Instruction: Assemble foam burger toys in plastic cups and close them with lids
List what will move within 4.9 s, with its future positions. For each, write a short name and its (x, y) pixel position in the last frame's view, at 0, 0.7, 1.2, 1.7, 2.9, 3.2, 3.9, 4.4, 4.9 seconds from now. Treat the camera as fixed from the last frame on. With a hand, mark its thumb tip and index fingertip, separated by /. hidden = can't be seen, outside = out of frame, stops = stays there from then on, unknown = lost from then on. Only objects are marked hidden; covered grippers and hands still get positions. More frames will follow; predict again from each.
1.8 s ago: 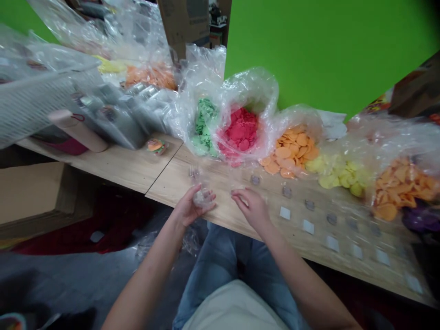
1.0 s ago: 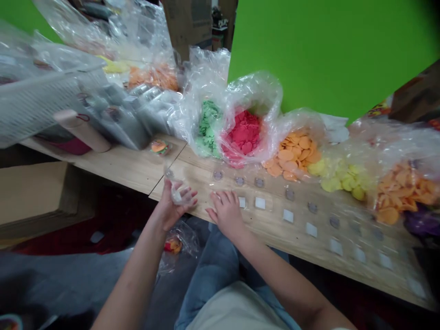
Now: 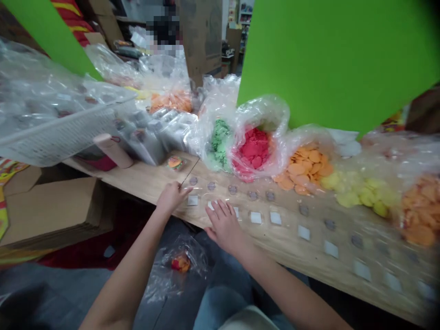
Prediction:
left hand: (191, 188)/(184, 188) (272, 240)/(282, 220) (215, 218)/(218, 205) (274, 235)/(280, 214) unknown
right hand: (210, 227)/(209, 210) (282, 235)/(287, 223) (277, 236)/(278, 216) (339, 241)/(343, 226) unknown

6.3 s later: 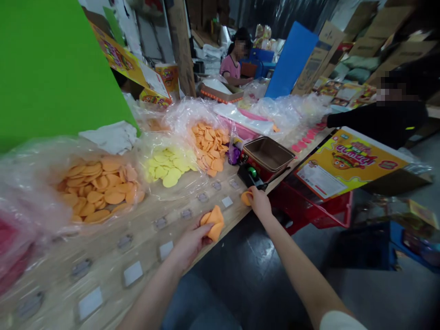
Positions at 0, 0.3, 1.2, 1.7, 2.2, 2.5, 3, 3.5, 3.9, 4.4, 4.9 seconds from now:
handful of orange foam discs: (213, 223) (215, 225) (220, 209) (220, 212) (194, 216) (200, 229) (200, 212) (188, 238) hidden hidden hidden
left hand: (213, 224)/(213, 214) (220, 225)/(217, 209) (221, 203)/(222, 199) (220, 207)/(222, 200) (204, 217)/(199, 210) (214, 234)/(214, 226) (204, 217)/(200, 209) (183, 238)/(181, 231) (188, 274)/(187, 250) (81, 208)/(87, 193) (66, 211)/(77, 214)
right hand: (248, 194)/(248, 192) (222, 209)/(223, 207) (226, 199)/(225, 196) (229, 203)/(228, 198) (210, 216)/(211, 210) (208, 222)/(219, 225) (212, 212)/(211, 209) (190, 233)/(191, 227) (188, 229)/(186, 224) (106, 204)/(107, 193) (70, 211)/(80, 209)

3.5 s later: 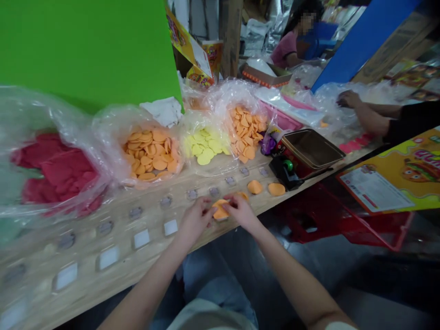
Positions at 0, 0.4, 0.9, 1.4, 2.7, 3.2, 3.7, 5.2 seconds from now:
orange foam disc: hidden hidden hidden (149, 170) (200, 210) (198, 214) (196, 217) (196, 217)
left hand: (216, 208)/(213, 203) (219, 239)/(219, 219) (139, 166)/(143, 155) (133, 164)/(138, 169) (185, 225)/(192, 210) (194, 237)/(196, 214) (155, 193)/(162, 188) (92, 171)/(111, 178)
right hand: (221, 206)/(222, 202) (221, 202)/(219, 197) (155, 167)/(156, 158) (136, 164)/(140, 166) (199, 217)/(195, 205) (203, 213)/(198, 206) (161, 168)/(160, 166) (158, 163)/(166, 161)

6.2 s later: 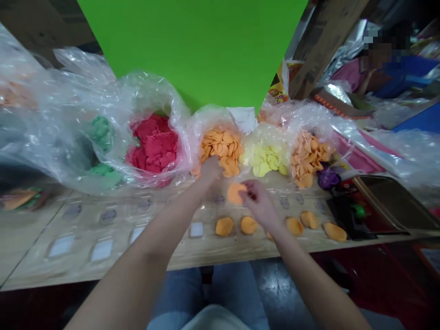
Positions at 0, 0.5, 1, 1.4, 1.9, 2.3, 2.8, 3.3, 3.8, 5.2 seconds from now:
stack of orange foam discs: (198, 171) (130, 255) (98, 258) (122, 235) (86, 256) (34, 284) outside outside outside (150, 211)
orange foam disc: (236, 193) (194, 230) (195, 224) (195, 220) stops
orange foam disc: hidden (165, 221) (159, 229) (163, 234) (166, 232) stops
orange foam disc: hidden hidden (118, 236) (128, 240) (111, 246) (92, 253) (92, 253) (92, 253) (92, 253) hidden
orange foam disc: hidden hidden hidden hidden (110, 246) (95, 232) (90, 253) stops
orange foam disc: hidden hidden hidden hidden hidden hidden hidden outside outside (15, 255)
left hand: (227, 165)/(222, 159) (149, 227)/(153, 229) (113, 240)/(117, 236) (124, 234)/(128, 228) (72, 235)/(89, 239) (31, 281)/(41, 261) outside outside/(8, 268) outside unknown
right hand: (239, 190)/(239, 186) (193, 233)/(193, 224) (159, 229)/(160, 223) (161, 238)/(159, 231) (110, 257)/(114, 243) (80, 238)/(86, 234) (81, 250)/(80, 249) outside/(20, 268) outside (148, 205)/(153, 197)

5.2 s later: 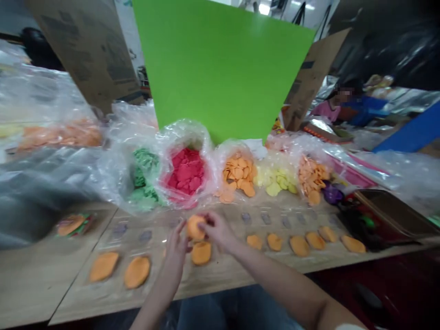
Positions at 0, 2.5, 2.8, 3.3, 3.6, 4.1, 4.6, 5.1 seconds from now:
stack of yellow foam discs: hidden (274, 175) (269, 175) (280, 174) (292, 203) (343, 245) (338, 240) (333, 234)
yellow foam disc: hidden hidden hidden hidden (315, 199) (347, 235) (356, 238) (355, 241)
right hand: (196, 221)/(196, 214) (272, 175)/(272, 170) (268, 177)/(267, 171) (284, 173)/(280, 168) (321, 192)/(307, 184) (359, 237)/(352, 236) (367, 241)/(363, 239) (364, 233)/(347, 231)

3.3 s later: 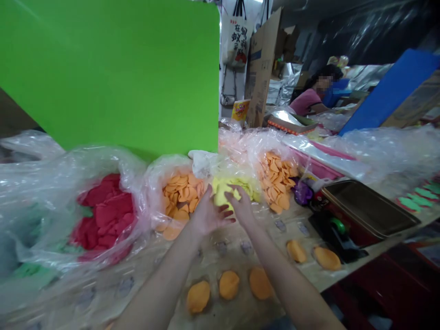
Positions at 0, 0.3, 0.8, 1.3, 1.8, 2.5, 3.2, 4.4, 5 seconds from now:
stack of yellow foam discs: (223, 195) (238, 236) (309, 282) (302, 275) (294, 268) (286, 279) (277, 289) (245, 316) (230, 329)
yellow foam disc: hidden (264, 226) (315, 260) (330, 254) (330, 257) stops
yellow foam disc: hidden hidden hidden hidden (301, 256) (298, 247) stops
left hand: (212, 187)/(225, 197) (241, 221)/(245, 223) (324, 274)/(314, 262) (340, 280)/(339, 264) (306, 257)/(302, 254) (303, 277)/(305, 265) (290, 281)/(289, 265) (257, 310)/(256, 286) (250, 303)/(248, 286)
right hand: (228, 194)/(226, 185) (265, 219)/(250, 208) (327, 264)/(321, 260) (341, 259)/(338, 255) (331, 260)/(314, 254) (314, 252)/(307, 245) (297, 258)/(294, 256) (267, 283)/(261, 271) (254, 288)/(249, 277)

